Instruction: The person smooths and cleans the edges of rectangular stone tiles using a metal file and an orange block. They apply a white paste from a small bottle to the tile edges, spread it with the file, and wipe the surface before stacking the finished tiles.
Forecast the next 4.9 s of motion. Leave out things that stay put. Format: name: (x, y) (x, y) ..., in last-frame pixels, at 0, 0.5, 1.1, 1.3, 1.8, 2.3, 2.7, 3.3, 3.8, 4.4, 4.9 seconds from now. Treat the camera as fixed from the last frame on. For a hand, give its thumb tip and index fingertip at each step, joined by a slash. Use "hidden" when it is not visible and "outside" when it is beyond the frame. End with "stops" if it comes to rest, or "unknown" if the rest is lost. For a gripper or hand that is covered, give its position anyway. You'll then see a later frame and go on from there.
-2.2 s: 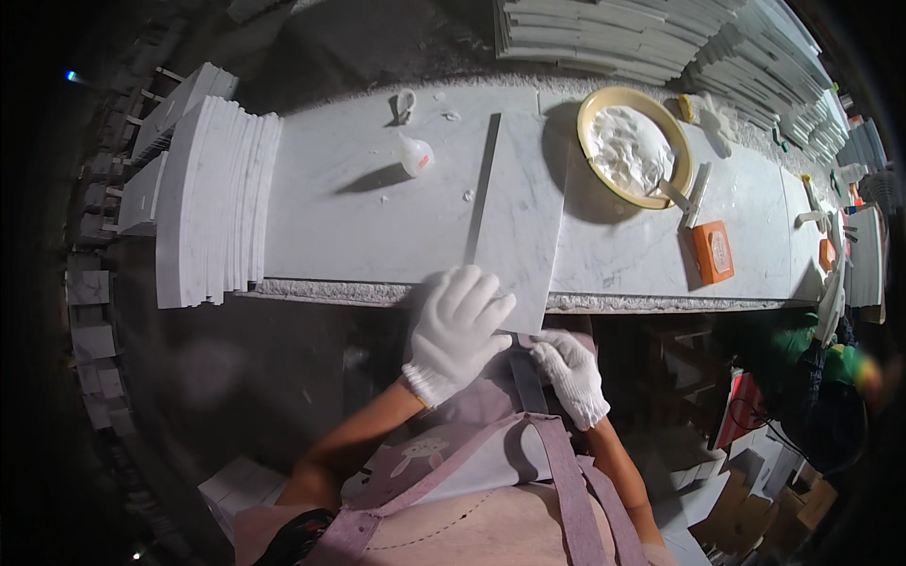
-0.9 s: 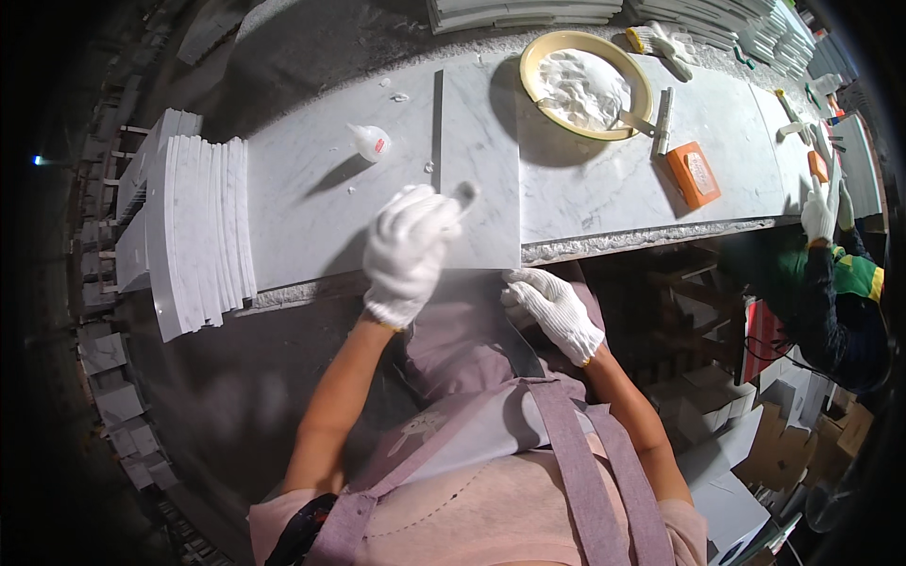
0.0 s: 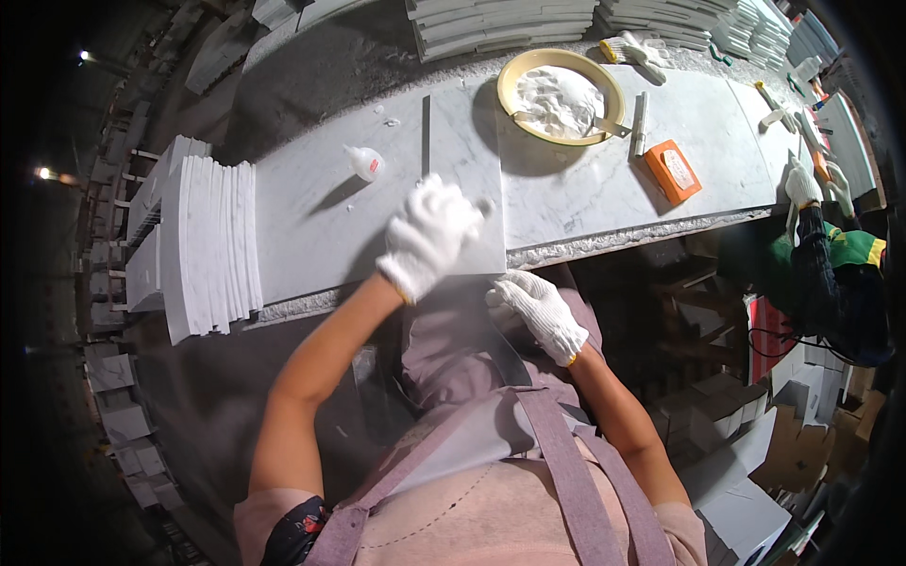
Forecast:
rectangular white marble tile: (466, 174) (466, 174) (466, 174) (462, 177) (444, 201) (415, 188) (365, 204) (165, 240) (176, 248) stops
flat dark metal file: (507, 355) (518, 355) (515, 346) (513, 340) hidden hidden hidden (491, 337) stops
small folded gray sandpaper scrap: (481, 208) (395, 87) (377, 110) (363, 133) stops
left hand: (463, 222)/(473, 214) (386, 115)/(389, 108) (383, 100)/(368, 100) (406, 186)/(394, 176) (406, 223)/(425, 223) (380, 249)/(376, 224) (340, 255)/(344, 234) (143, 257)/(153, 249) (152, 267)/(163, 259) (167, 231)/(147, 229) (193, 213)/(163, 208)
right hand: (498, 286)/(490, 282) (504, 276)/(494, 284) (498, 268)/(499, 283) (487, 261)/(488, 283) (454, 297)/(455, 313) (478, 333)/(450, 277) (481, 353)/(455, 317) (504, 313)/(499, 296) (508, 304)/(503, 293) (511, 302)/(506, 291) (514, 298)/(507, 289)

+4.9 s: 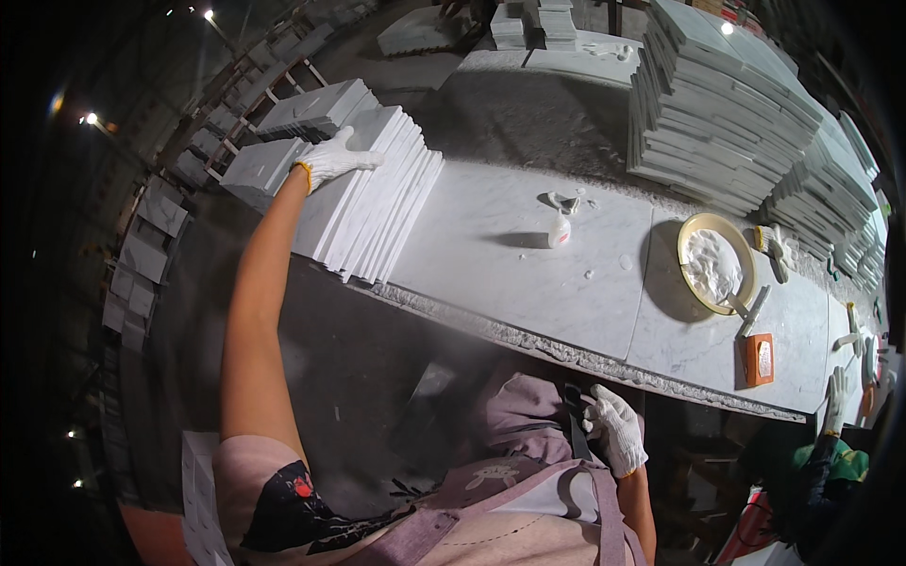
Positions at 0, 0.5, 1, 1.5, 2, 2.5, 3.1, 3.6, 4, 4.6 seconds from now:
flat dark metal file: (575, 420) (577, 418) (573, 429) hidden hidden hidden hidden (632, 427) (632, 427) hidden
left hand: (383, 162)/(345, 134) (377, 170)/(346, 129) (369, 167)/(345, 130) (498, 304)/(503, 300) (597, 426)/(611, 398) (556, 376)/(568, 354) (643, 478)/(652, 460) (665, 561)/(692, 536) outside/(698, 559) (647, 454)/(654, 450)
right hand: (602, 401)/(597, 390) (603, 400)/(596, 391) (600, 403)/(594, 391) (613, 404)/(602, 420) (620, 419)/(597, 403) (604, 373)/(562, 358) (653, 401)/(633, 400) (658, 404)/(633, 397) (661, 405)/(636, 400) (666, 410)/(663, 418)

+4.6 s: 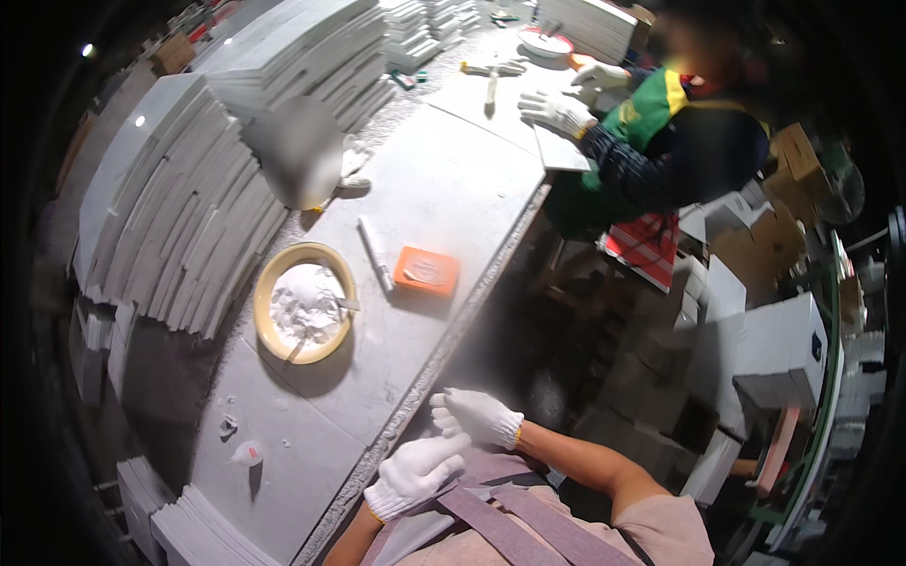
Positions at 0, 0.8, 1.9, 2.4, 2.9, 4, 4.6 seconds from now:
left hand: (463, 464)/(468, 442) (427, 453)/(438, 451) (456, 438)/(462, 415) (567, 387)/(562, 377) (633, 323)/(605, 305) (576, 267)/(584, 241) (584, 301)/(580, 303)
right hand: (442, 395)/(448, 403) (448, 411)/(452, 409) (480, 471)/(441, 449) (718, 322)/(672, 326) (627, 332)/(579, 303) (558, 277)/(541, 293) (657, 273)/(647, 278)

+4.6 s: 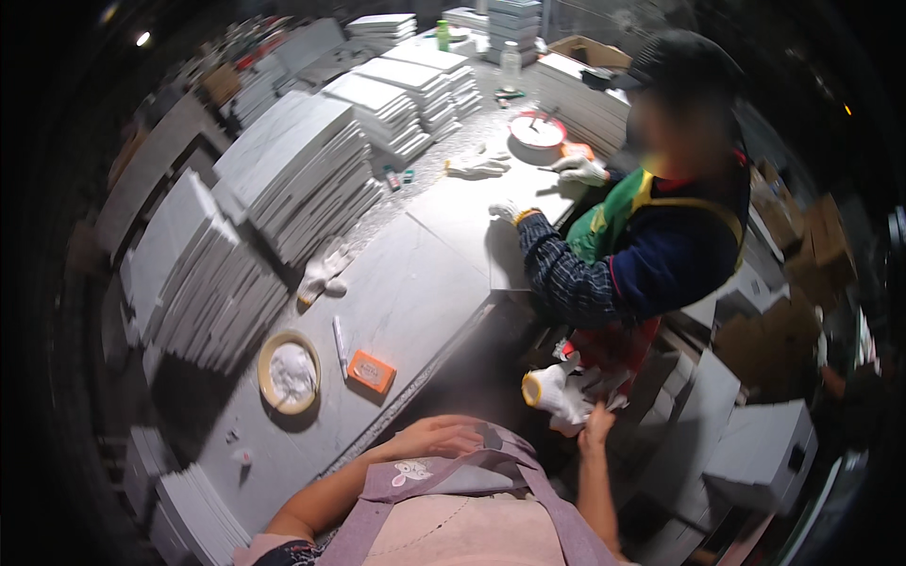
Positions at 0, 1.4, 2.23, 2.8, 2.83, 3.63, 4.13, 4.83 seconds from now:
left hand: (465, 426)/(477, 419) (512, 504)/(529, 473) (706, 544)/(703, 543) (723, 315)/(724, 310) (723, 307)/(724, 302) (699, 299)/(700, 292) (753, 266)/(749, 262) (727, 203)/(722, 201)
right hand: (593, 390)/(586, 391) (526, 440)/(528, 428) (629, 505)/(626, 499) (695, 431)/(690, 427) (697, 426)/(691, 422) (711, 335)/(706, 331) (700, 290)/(693, 286) (737, 280)/(732, 281)

